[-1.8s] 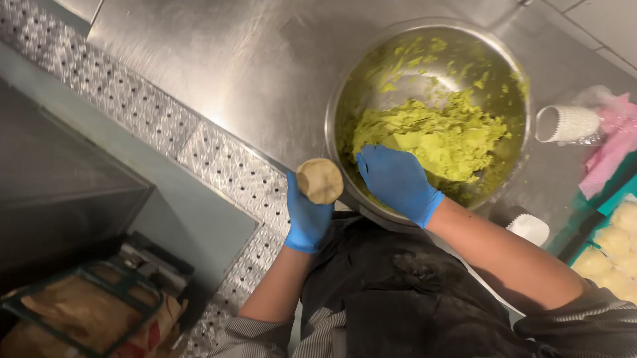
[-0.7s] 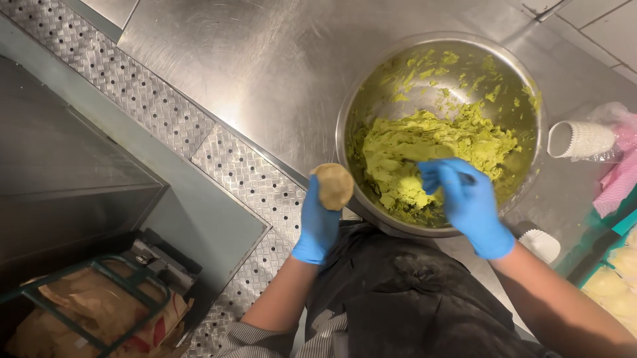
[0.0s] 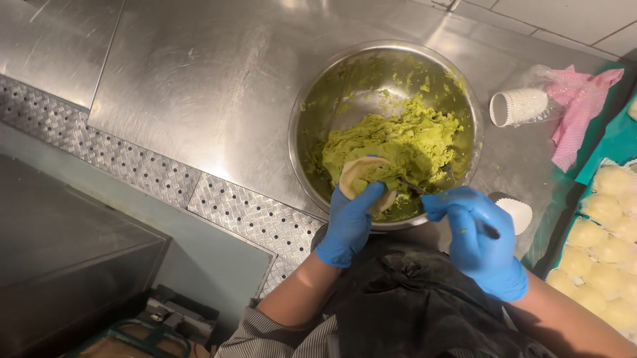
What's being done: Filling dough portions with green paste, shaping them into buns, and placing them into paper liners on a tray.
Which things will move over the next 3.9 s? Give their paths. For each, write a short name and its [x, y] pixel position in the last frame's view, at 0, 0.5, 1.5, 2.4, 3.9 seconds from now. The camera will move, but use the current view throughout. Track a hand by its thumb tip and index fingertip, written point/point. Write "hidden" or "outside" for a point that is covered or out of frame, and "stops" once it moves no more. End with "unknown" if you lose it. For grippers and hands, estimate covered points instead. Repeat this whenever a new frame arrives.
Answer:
metal spoon: [418, 191] [401, 215] [445, 182] stops
pale dough ball: [368, 183] [376, 184] [357, 185] [360, 185] [458, 250]
left hand: [384, 181]/[383, 164] [378, 186]/[384, 158] [345, 182]/[357, 168] [363, 179]/[380, 166] [460, 258]/[480, 232]
right hand: [451, 200]/[432, 212] [404, 252]/[399, 233] [479, 160]/[519, 132] [379, 202]/[373, 195] [500, 257]/[490, 243]

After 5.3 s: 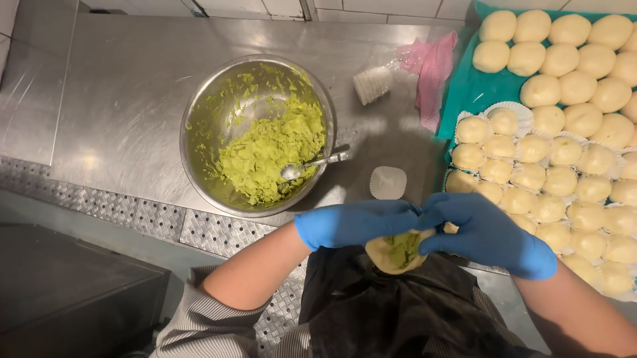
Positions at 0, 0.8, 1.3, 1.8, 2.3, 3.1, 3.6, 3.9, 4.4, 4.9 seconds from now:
pale dough ball: [398, 249] [411, 239] [409, 220] [409, 241] [408, 228] [414, 230] [418, 212] [414, 221] [410, 252] [403, 242]
left hand: [408, 223]/[418, 229] [417, 240]/[435, 229] [409, 218]/[427, 192] [406, 212]/[428, 200] [406, 231]/[435, 202] [414, 234]/[439, 210] [419, 226]/[426, 180] [416, 231]/[438, 200] [417, 219]/[442, 221] [388, 170]/[465, 199]
right hand: [425, 250]/[428, 239] [428, 256]/[413, 202] [431, 218]/[437, 214] [424, 243]/[432, 234] [435, 249]/[434, 243] [433, 249]/[433, 243] [440, 220]/[445, 220] [434, 249]/[431, 238] [419, 265]/[408, 240] [397, 259]/[414, 246]

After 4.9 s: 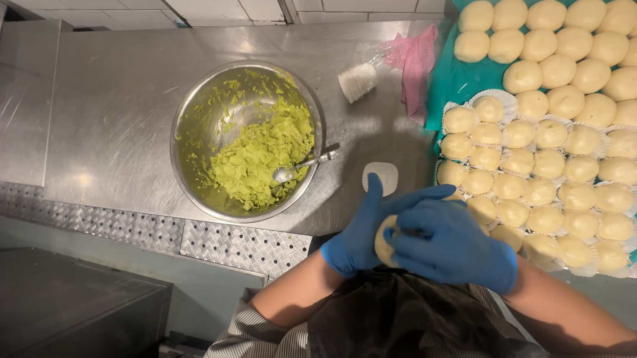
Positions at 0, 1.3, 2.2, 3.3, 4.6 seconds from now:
pale dough ball: [391, 241] [442, 174] [410, 191] [416, 168] [408, 184]
white paper liner: [380, 178] [380, 178] [377, 181] [392, 168] [412, 168]
left hand: [372, 171]/[449, 193] [318, 149]/[342, 140] [364, 179]/[358, 160] [377, 169]/[382, 148] [408, 168]/[404, 162]
right hand: [386, 259]/[402, 244] [452, 147]/[430, 147] [394, 174]/[388, 171] [414, 166]/[412, 143] [435, 180]/[443, 143]

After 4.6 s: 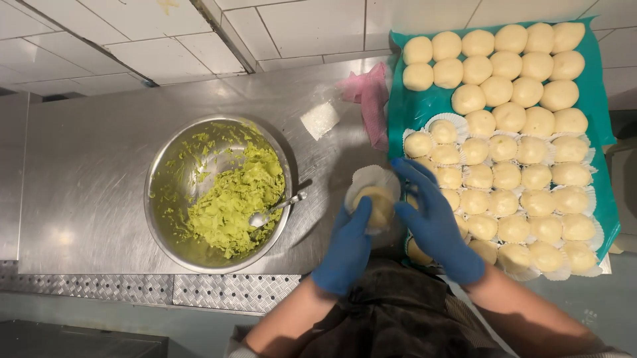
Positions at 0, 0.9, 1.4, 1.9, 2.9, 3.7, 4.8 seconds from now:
pale dough ball: [373, 207] [411, 115] [417, 111] stops
pale dough ball: [468, 99] [468, 99] [468, 99] [466, 93] [396, 195] [381, 226] [391, 227]
white paper liner: [372, 193] [409, 110] [417, 105] stops
left hand: [366, 195]/[365, 187] [363, 184]/[373, 175] [358, 188]/[372, 182] [355, 192]/[370, 186] [384, 200]/[376, 170] [362, 225]/[363, 211] [366, 229]/[366, 215]
right hand: [392, 204]/[394, 168] [406, 114]/[405, 104] [463, 92]/[463, 87] [457, 101]/[467, 82] [420, 206]/[422, 158] [384, 232]/[385, 198] [386, 238]/[379, 199]

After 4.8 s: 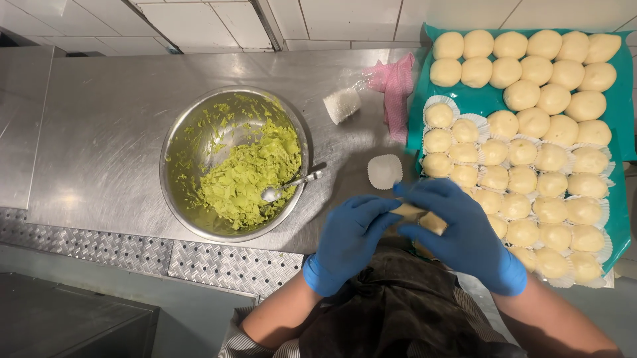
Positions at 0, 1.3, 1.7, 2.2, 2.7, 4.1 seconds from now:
metal spoon: [293, 184] [293, 184] [293, 184] [294, 184] [251, 181] hidden
pale dough ball: [416, 216] [401, 229] [325, 237] [198, 244] [207, 242] [217, 234]
left hand: [393, 213]/[394, 200] [379, 225]/[384, 211] [326, 250]/[331, 217] [166, 247]/[184, 233] [172, 244]/[197, 228] [180, 233]/[214, 219]
right hand: [410, 227]/[408, 186] [383, 244]/[393, 200] [328, 224]/[320, 214] [294, 172]/[295, 178] [240, 180]/[247, 190] [239, 168]/[245, 177]

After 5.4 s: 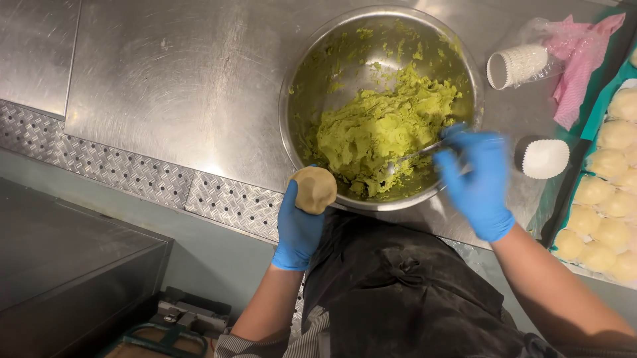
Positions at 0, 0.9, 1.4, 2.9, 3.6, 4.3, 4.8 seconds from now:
pale dough ball: [314, 189] [343, 185] [346, 188] [356, 187] [367, 193] [517, 237] outside
left hand: [291, 182]/[309, 171] [326, 175]/[338, 156] [332, 177]/[355, 157] [350, 181]/[358, 161] [367, 190]/[374, 170] [535, 255]/[546, 225] outside
right hand: [439, 156]/[447, 139] [374, 186]/[369, 175] [369, 192]/[358, 184] [367, 180]/[365, 164] [403, 211]/[399, 194] [550, 252]/[558, 224] outside

